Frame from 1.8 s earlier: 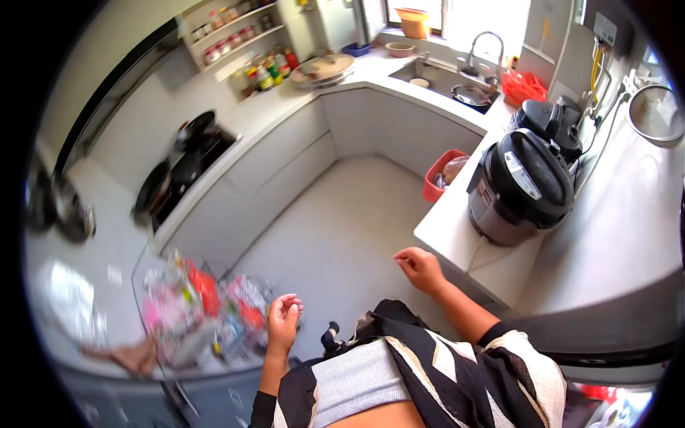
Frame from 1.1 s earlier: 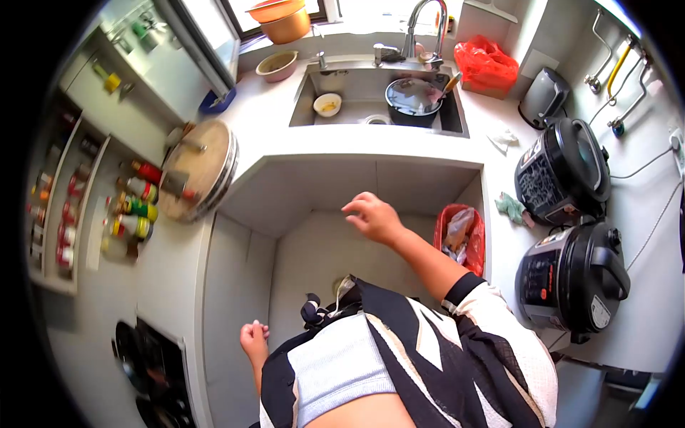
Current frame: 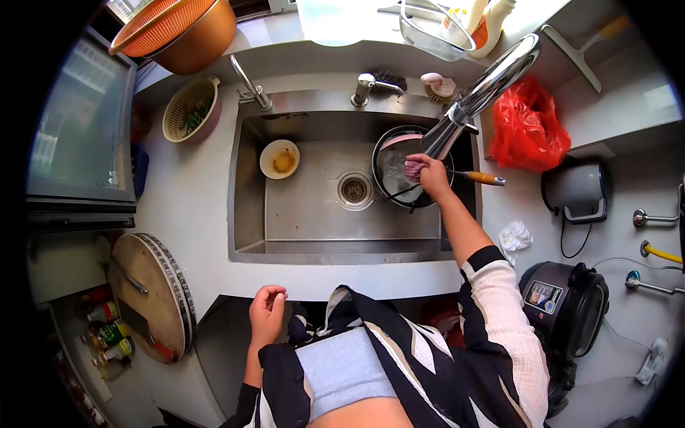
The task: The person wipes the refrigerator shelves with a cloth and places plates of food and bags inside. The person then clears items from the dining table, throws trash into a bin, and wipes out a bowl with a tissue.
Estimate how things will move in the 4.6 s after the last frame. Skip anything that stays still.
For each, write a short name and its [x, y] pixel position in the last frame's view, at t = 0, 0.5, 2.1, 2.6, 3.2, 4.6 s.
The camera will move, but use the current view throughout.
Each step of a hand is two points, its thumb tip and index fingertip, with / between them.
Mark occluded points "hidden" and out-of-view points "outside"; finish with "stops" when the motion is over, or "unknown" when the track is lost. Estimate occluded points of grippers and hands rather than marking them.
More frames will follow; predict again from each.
small pink cloth: [413, 169] [360, 181] hidden [463, 406] outside [564, 401]
left hand: [279, 295]/[281, 291] [259, 265]/[263, 261] [298, 230]/[303, 230] [469, 378]/[473, 373] unknown
right hand: [420, 166]/[411, 163] [357, 158]/[356, 159] [353, 162]/[360, 154] [460, 405]/[470, 403] outside [565, 403]/[564, 401]

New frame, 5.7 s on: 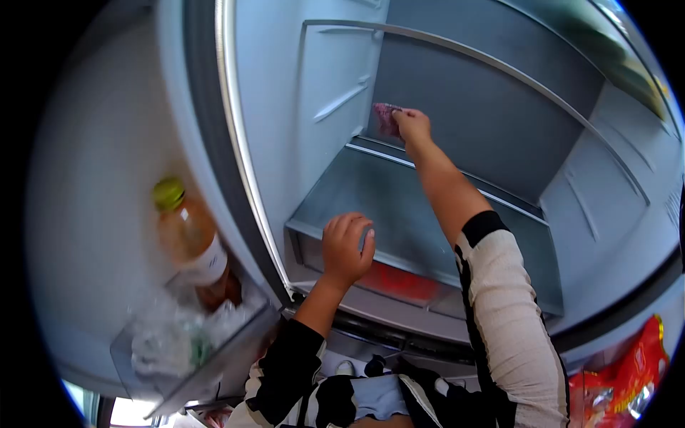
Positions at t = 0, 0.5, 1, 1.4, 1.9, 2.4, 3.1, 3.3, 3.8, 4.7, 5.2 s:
small pink cloth: [386, 119] [369, 92] [318, 125] [434, 135] [531, 158] [579, 177] [580, 228] [578, 246] [563, 270] [499, 312] [534, 339]
glass shelf with silver trim: [428, 227] [428, 227] [428, 227] [428, 227] [428, 227] [428, 227] [428, 227] [428, 227] [428, 227] [476, 226] [466, 246]
left hand: [369, 234]/[368, 226] [390, 259]/[383, 247] [380, 254]/[375, 243] [356, 232]/[354, 226] [377, 219]/[378, 210] [372, 224]/[370, 213] [389, 228]/[391, 216] [384, 253]/[389, 248] [342, 236]/[354, 242] [261, 242]/[269, 249] [328, 247]/[332, 229]
right hand: [394, 113]/[396, 111] [369, 95]/[369, 94] [321, 129]/[321, 126] [325, 175]/[324, 175] [540, 171]/[539, 170] [565, 187]/[567, 185] [594, 236]/[593, 235] [580, 243]/[582, 240] [568, 266]/[572, 260] [509, 290]/[494, 297] [557, 307]/[544, 293]

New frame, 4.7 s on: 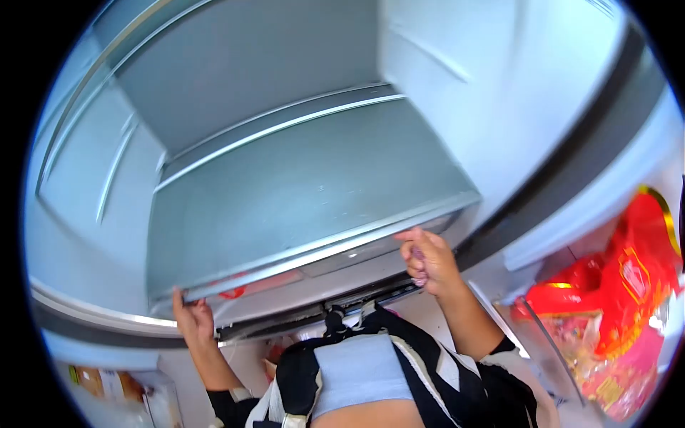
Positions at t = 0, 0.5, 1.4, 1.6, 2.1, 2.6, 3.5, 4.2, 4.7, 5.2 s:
small pink cloth: [417, 257] [481, 272] [468, 280] [467, 281] [439, 267] [430, 262] [422, 292] [456, 295] [443, 301] [420, 282]
glass shelf with silver trim: [305, 193] [321, 209] [306, 203] [299, 196] [306, 158] [327, 148] [294, 176] [309, 183] [332, 176] [335, 166]
left hand: [177, 281]/[186, 283] [205, 270]/[211, 245] [189, 269]/[192, 236] [178, 264]/[184, 228] [135, 215]/[146, 181] [120, 225]/[120, 189] [127, 283]/[126, 245] [163, 272]/[162, 234] [186, 267]/[180, 230] [169, 267]/[157, 239]
right hand: [419, 228]/[406, 241] [495, 230]/[478, 214] [484, 250]/[478, 219] [485, 253]/[479, 221] [463, 240]/[464, 202] [452, 238]/[458, 184] [436, 259]/[443, 200] [468, 275]/[477, 224] [459, 280]/[475, 228] [427, 263]/[440, 210]

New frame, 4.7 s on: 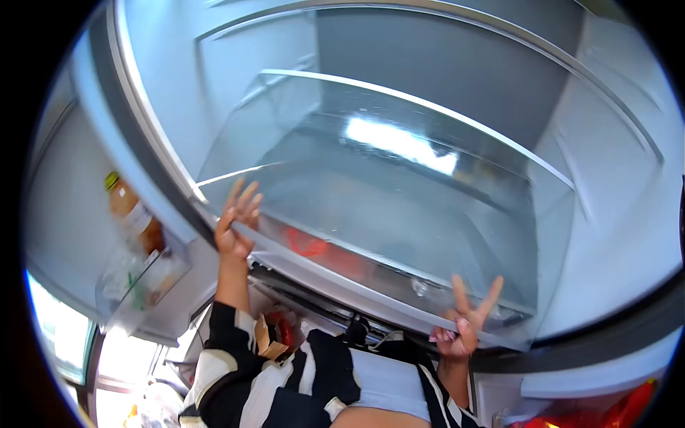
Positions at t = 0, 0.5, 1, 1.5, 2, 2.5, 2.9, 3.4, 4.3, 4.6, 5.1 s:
small pink cloth: [443, 336] [430, 310] [417, 329] [450, 347] [445, 349] [445, 341] [446, 337] [440, 342] [453, 294] [457, 291] [441, 282]
glass shelf with silver trim: [391, 193] [412, 184] [374, 200] [368, 210] [367, 206] [357, 197] [353, 181] [359, 181] [431, 194] [430, 201] [396, 186]
left hand: [234, 211]/[242, 181] [218, 205]/[218, 179] [217, 239]/[214, 212] [241, 242]/[244, 211] [232, 244]/[234, 212] [228, 228]/[231, 195] [217, 222]/[220, 187] [215, 221]/[219, 188] [242, 206]/[236, 176] [255, 212]/[250, 184] [222, 222]/[224, 196]
right hand: [465, 321]/[498, 282] [443, 294]/[473, 255] [430, 313]/[460, 276] [466, 331]/[497, 297] [464, 333]/[495, 297] [463, 324]/[496, 286] [464, 318]/[494, 283] [462, 326]/[494, 292] [458, 276]/[476, 247] [460, 280]/[476, 249] [451, 267]/[456, 240]

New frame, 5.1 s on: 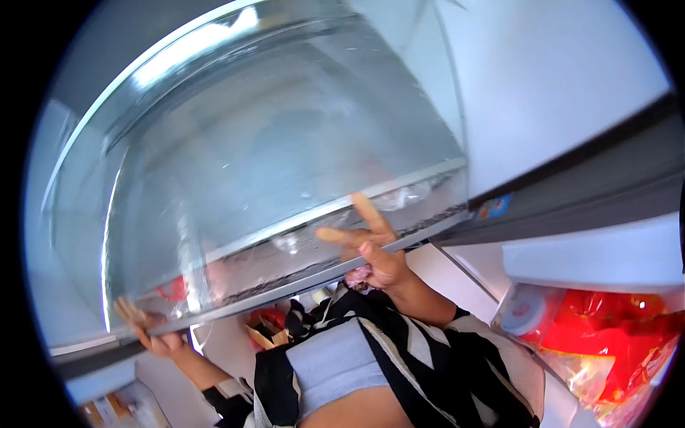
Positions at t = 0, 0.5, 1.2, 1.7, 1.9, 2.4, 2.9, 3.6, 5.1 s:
small pink cloth: [360, 275] [376, 227] [368, 215] [377, 189] [393, 170] [401, 167] [402, 173] [412, 138] [468, 146]
glass shelf with silver trim: [246, 155] [189, 159] [191, 130] [229, 82] [232, 75] [246, 73] [262, 74] [229, 74] [183, 130]
left hand: [136, 318]/[123, 291] [141, 234]/[140, 211] [146, 230]/[143, 208] [124, 214]/[123, 189] [117, 212]/[115, 194] [113, 215]/[112, 202] [110, 206]/[112, 193] [101, 207]/[102, 197] [106, 200]/[111, 190]
right hand: [366, 249]/[366, 191] [379, 183]/[392, 143] [376, 178]/[372, 157] [402, 155]/[385, 136] [422, 133]/[401, 121] [427, 133]/[414, 119] [429, 141]/[422, 125] [438, 98]/[430, 83] [488, 107]/[468, 90]

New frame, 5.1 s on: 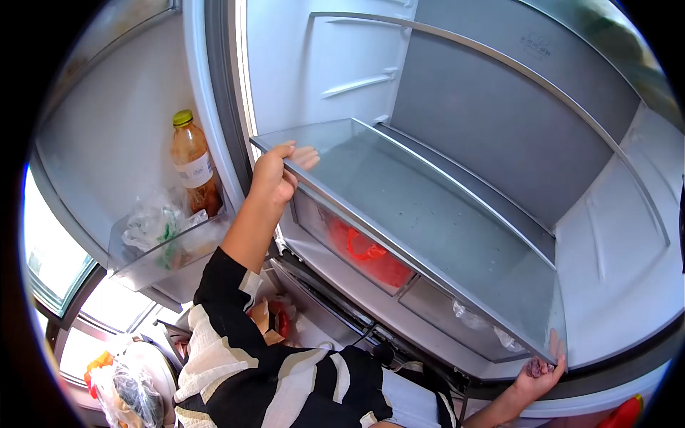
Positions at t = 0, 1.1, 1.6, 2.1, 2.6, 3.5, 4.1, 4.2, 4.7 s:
small pink cloth: [537, 368] [537, 315] [572, 292] [615, 275] [635, 226] [663, 185] [674, 180] [682, 196] [640, 236]
glass shelf with silver trim: [433, 219] [481, 209] [494, 199] [477, 162] [463, 135] [505, 90] [462, 78] [476, 84] [477, 98]
left hand: [290, 147]/[297, 142] [277, 73]/[280, 75] [271, 75]/[278, 79] [279, 58]/[293, 67] [284, 35]/[279, 47] outside outside outside [306, 16]/[309, 29]
right hand: [565, 355]/[561, 337] [565, 301]/[565, 292] [596, 273]/[595, 283] [636, 258]/[631, 262] [648, 209]/[644, 215] [677, 176]/[667, 196] unknown

